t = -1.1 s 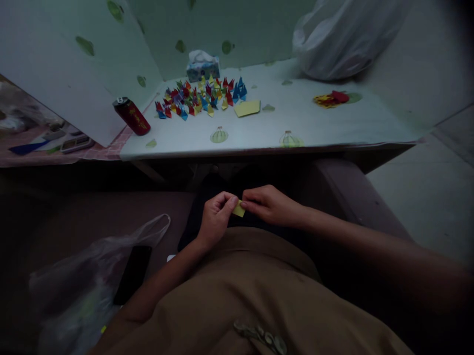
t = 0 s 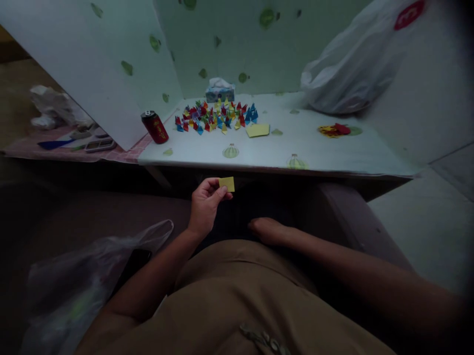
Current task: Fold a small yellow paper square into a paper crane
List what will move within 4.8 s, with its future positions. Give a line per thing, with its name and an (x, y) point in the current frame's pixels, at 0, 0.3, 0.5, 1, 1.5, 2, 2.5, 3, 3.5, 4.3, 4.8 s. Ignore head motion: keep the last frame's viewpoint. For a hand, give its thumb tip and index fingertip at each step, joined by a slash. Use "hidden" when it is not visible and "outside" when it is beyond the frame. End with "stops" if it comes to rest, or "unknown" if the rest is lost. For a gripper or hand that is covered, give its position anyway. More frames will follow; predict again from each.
small folded yellow paper: (227, 184) (221, 167) (231, 157) (245, 127) (244, 119) (242, 121) stops
left hand: (229, 187)/(223, 185) (223, 168)/(215, 167) (233, 159)/(223, 155) (245, 126)/(239, 129) (247, 115)/(242, 120) (243, 116)/(240, 121) (242, 116)/(240, 121) (243, 117)/(241, 122) (241, 113)/(241, 120) (244, 116)/(242, 122) (244, 117)/(242, 124)
right hand: (257, 233)/(255, 238) (244, 185)/(244, 188) (233, 158)/(237, 159) (245, 128)/(251, 128) (244, 117)/(248, 117) (243, 118)/(245, 120) (245, 120)/(242, 118) (245, 119)/(241, 119) (247, 120)/(241, 119) (243, 118)/(246, 122) (243, 119)/(246, 123)

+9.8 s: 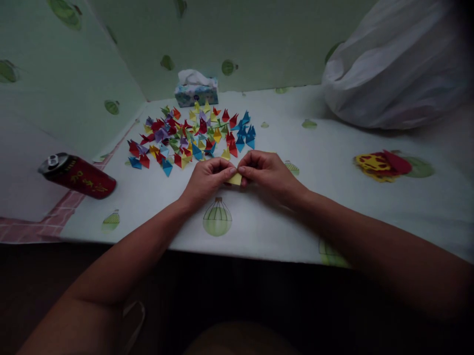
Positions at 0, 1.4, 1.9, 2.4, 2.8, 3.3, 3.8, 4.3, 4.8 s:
small folded yellow paper: (236, 178) (238, 173) (243, 172) (238, 166) (237, 166) (235, 167) (233, 166) (234, 165) (231, 173)
left hand: (242, 169)/(235, 173) (239, 166)/(235, 169) (246, 177)/(241, 171) (238, 167)/(232, 168) (238, 166)/(228, 167) (237, 166)/(227, 168) (235, 165)/(226, 168) (236, 165)/(231, 156) (235, 165)/(231, 168)
right hand: (237, 170)/(241, 172) (239, 167)/(245, 171) (240, 161)/(250, 165) (239, 165)/(249, 167) (239, 165)/(247, 168) (237, 168)/(245, 172) (233, 169)/(242, 172) (236, 167)/(245, 170) (229, 174)/(239, 175)

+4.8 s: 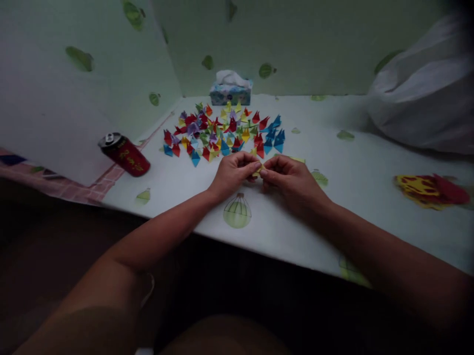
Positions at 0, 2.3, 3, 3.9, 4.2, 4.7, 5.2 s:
black smartphone: hidden outside (145, 199) (164, 187) (164, 187) (156, 199) (157, 200)
left hand: (263, 164)/(258, 166) (106, 353)/(95, 339) (158, 209)/(142, 199) (167, 198)/(155, 188) (169, 198)/(152, 180) (154, 202)/(153, 188) (153, 181)/(151, 189)

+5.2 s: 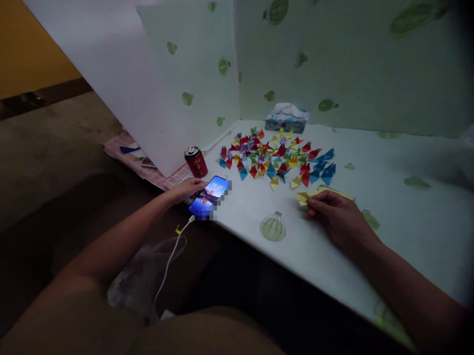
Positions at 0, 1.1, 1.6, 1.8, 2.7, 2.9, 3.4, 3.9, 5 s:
left hand: (211, 184)/(207, 189) (213, 191)/(207, 189) (216, 192)/(208, 188) (217, 195)/(208, 187) (215, 193)/(208, 188) (212, 191)/(208, 189) (209, 186)/(207, 188) (208, 188)/(208, 189) (204, 190)/(204, 190)

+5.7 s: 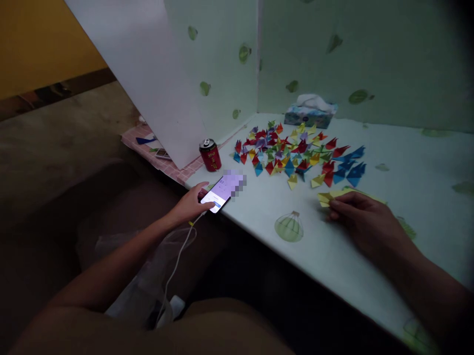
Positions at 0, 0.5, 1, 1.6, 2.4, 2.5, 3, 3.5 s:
left hand: (215, 204)/(210, 183) (220, 211)/(218, 181) (219, 205)/(214, 180) (213, 198)/(212, 182) (218, 204)/(214, 181) (218, 199)/(213, 180) (216, 186)/(215, 177) (220, 182)/(221, 176)

